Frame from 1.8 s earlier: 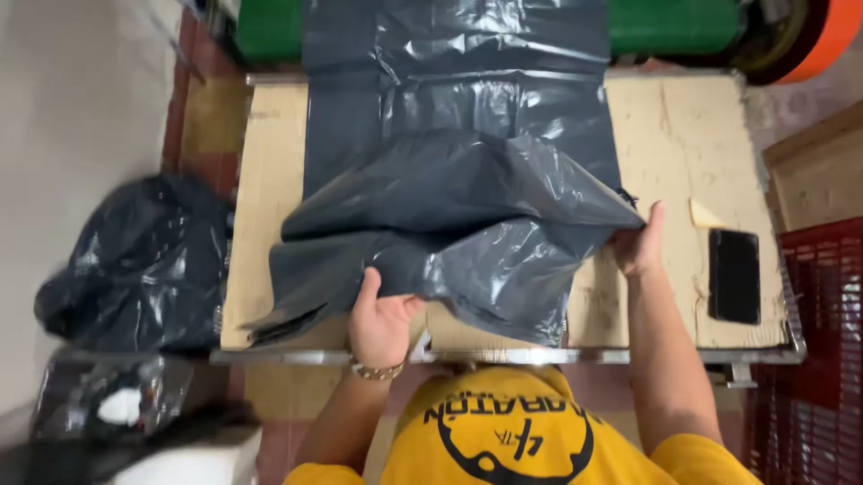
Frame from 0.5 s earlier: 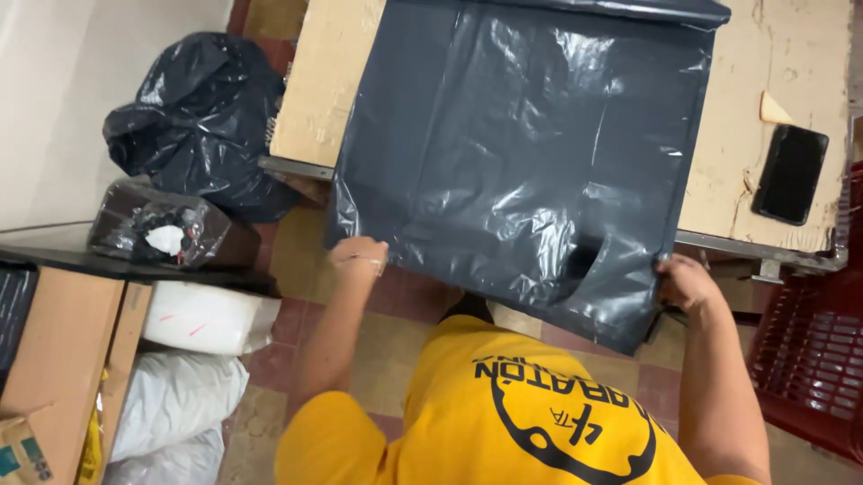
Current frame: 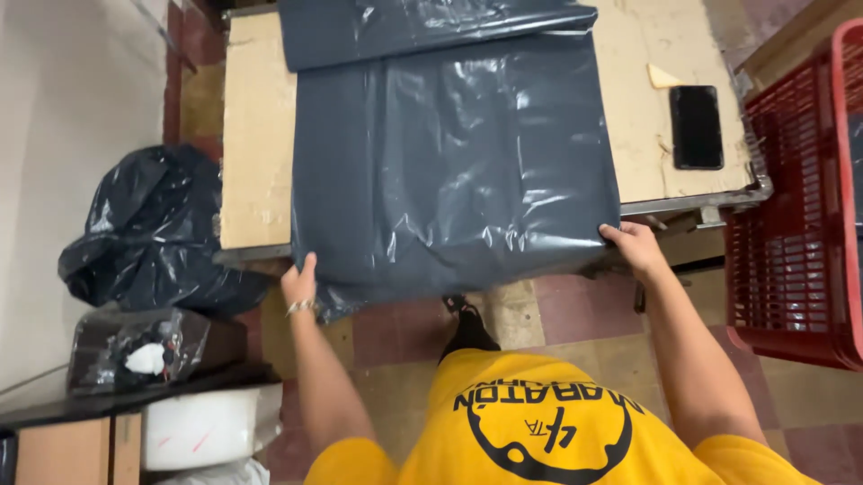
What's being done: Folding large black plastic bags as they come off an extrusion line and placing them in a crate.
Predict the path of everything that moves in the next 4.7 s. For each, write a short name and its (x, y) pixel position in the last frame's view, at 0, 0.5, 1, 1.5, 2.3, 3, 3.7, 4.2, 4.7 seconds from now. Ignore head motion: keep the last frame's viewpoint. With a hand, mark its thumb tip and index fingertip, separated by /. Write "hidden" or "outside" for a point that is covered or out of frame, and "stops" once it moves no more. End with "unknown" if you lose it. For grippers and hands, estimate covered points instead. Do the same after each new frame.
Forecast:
large black plastic bag: (452, 162) (454, 195) (437, 46) (436, 54) (445, 74) (449, 74) (441, 74) (436, 62) (442, 83)
left hand: (314, 252)/(310, 264) (221, 350)/(220, 329) (183, 14)/(211, 15) (302, 176)/(293, 176) (304, 193)/(299, 216) (344, 176)/(322, 163) (402, 79)/(376, 49) (444, 53)/(432, 22) (409, 3)/(414, 12)
right hand: (600, 229)/(603, 233) (774, 273)/(755, 295) outside (599, 110)/(606, 118) (627, 162)/(631, 169) (571, 156)/(578, 127) (483, 53)/(494, 22) outside outside

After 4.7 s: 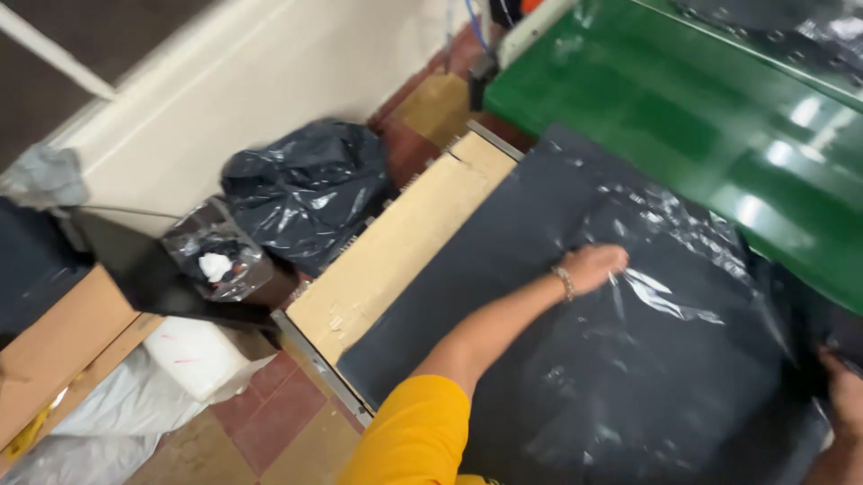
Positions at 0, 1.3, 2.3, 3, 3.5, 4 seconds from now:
large black plastic bag: (593, 330) (574, 416) (569, 440) (562, 451) (567, 447) (571, 446)
left hand: (626, 261)/(626, 265) (532, 261)/(545, 237) (425, 356)/(445, 353) (465, 470)/(487, 431) (521, 412)/(535, 372) (433, 385)/(442, 334)
right hand: (823, 380)/(824, 347) (728, 409)/(762, 387) outside outside (575, 459)/(636, 451) outside

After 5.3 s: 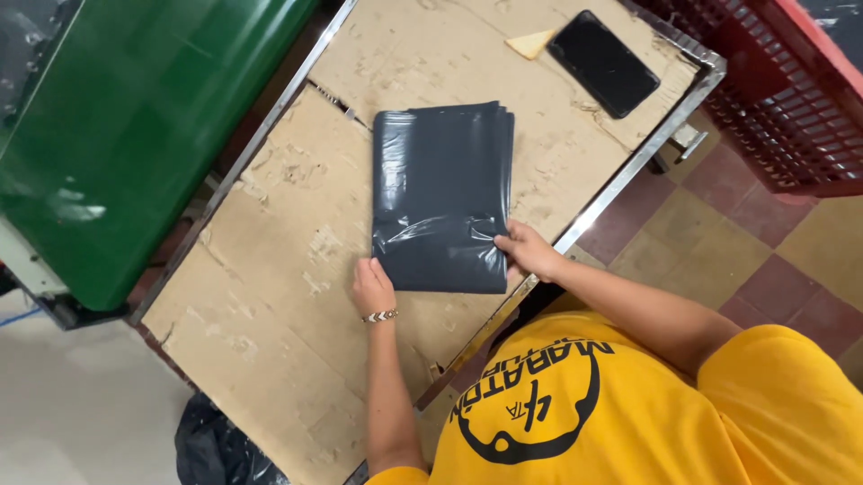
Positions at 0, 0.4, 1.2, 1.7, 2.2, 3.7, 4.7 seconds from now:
large black plastic bag: (442, 198) (437, 195) (712, 89) outside outside hidden hidden
small pale yellow triangular piece: (530, 44) (530, 44) (530, 44) (530, 44) (530, 44) (410, 226) hidden
left hand: (372, 258)/(374, 265) (384, 175)/(367, 174) outside outside (728, 19)/(724, 23) (430, 313)/(436, 315) (342, 304)/(341, 305)
right hand: (495, 239)/(493, 234) (505, 167)/(514, 128) unknown

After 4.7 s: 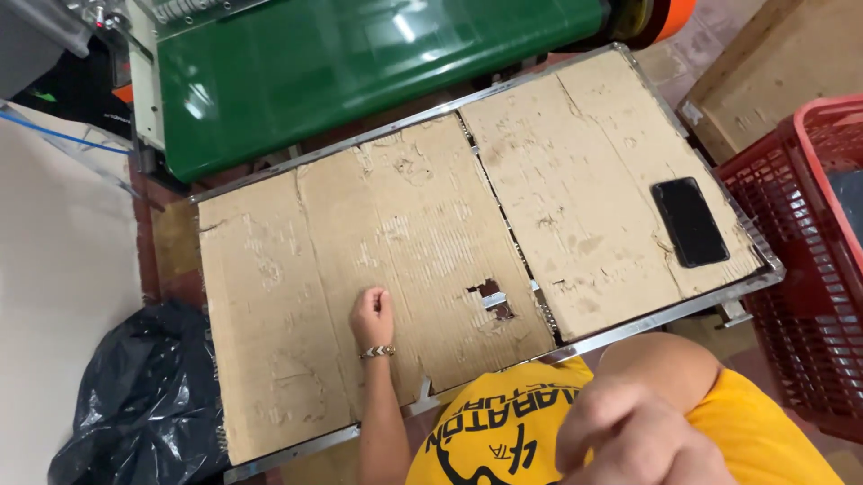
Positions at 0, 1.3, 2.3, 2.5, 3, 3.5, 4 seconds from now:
large black plastic bag: hidden (371, 66) (374, 189) (412, 155) (395, 179) (404, 224) (408, 212)
left hand: (384, 291)/(383, 291) (337, 158)/(342, 164) (234, 101)/(234, 100) (291, 162)/(258, 152) (285, 337)/(286, 342) (296, 394)/(296, 392) (415, 344)/(392, 313)

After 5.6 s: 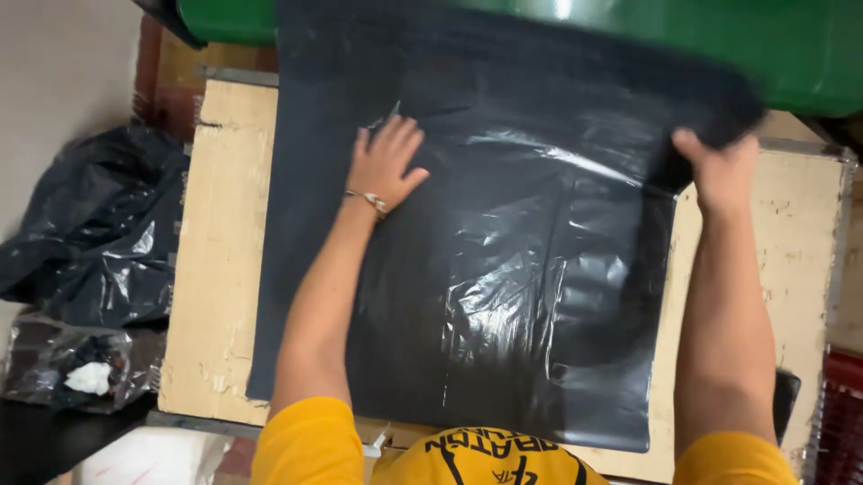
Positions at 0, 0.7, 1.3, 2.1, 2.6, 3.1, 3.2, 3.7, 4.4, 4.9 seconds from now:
large black plastic bag: (479, 229) (453, 277) (442, 288) (448, 294) (447, 299) (444, 286) (427, 337) (445, 337) (449, 343) (458, 335)
left hand: (425, 176)/(422, 134) (252, 186)/(252, 156) (400, 232)/(385, 175) (324, 268)/(323, 262) (338, 216)/(323, 192) unknown
right hand: (674, 134)/(694, 116) (670, 227)/(662, 221) (513, 255)/(533, 194) (596, 303)/(596, 298) (592, 243)/(606, 207) (718, 246)/(711, 243) (728, 321)/(714, 326) (600, 432)/(605, 421) (476, 350)/(509, 308) (576, 334)/(628, 308)

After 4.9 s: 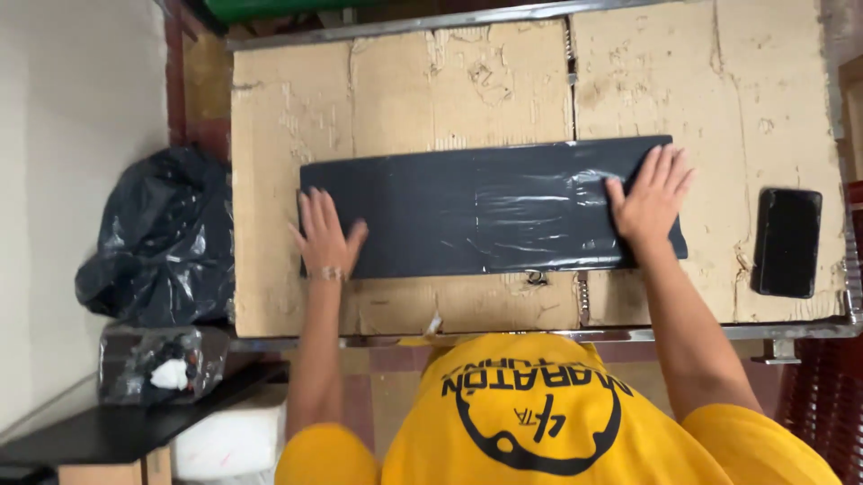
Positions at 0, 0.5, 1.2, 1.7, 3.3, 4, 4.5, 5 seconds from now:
large black plastic bag: (488, 209) (513, 232) (583, 212) (587, 219) outside outside outside outside
left hand: (370, 228)/(333, 196) (452, 322)/(437, 309) (471, 214)/(464, 221) (522, 193)/(499, 179) outside outside/(823, 445) outside (645, 341)/(645, 336)
right hand: (595, 183)/(638, 145) (435, 321)/(428, 292) (560, 285)/(559, 277) (598, 297)/(598, 301) unknown

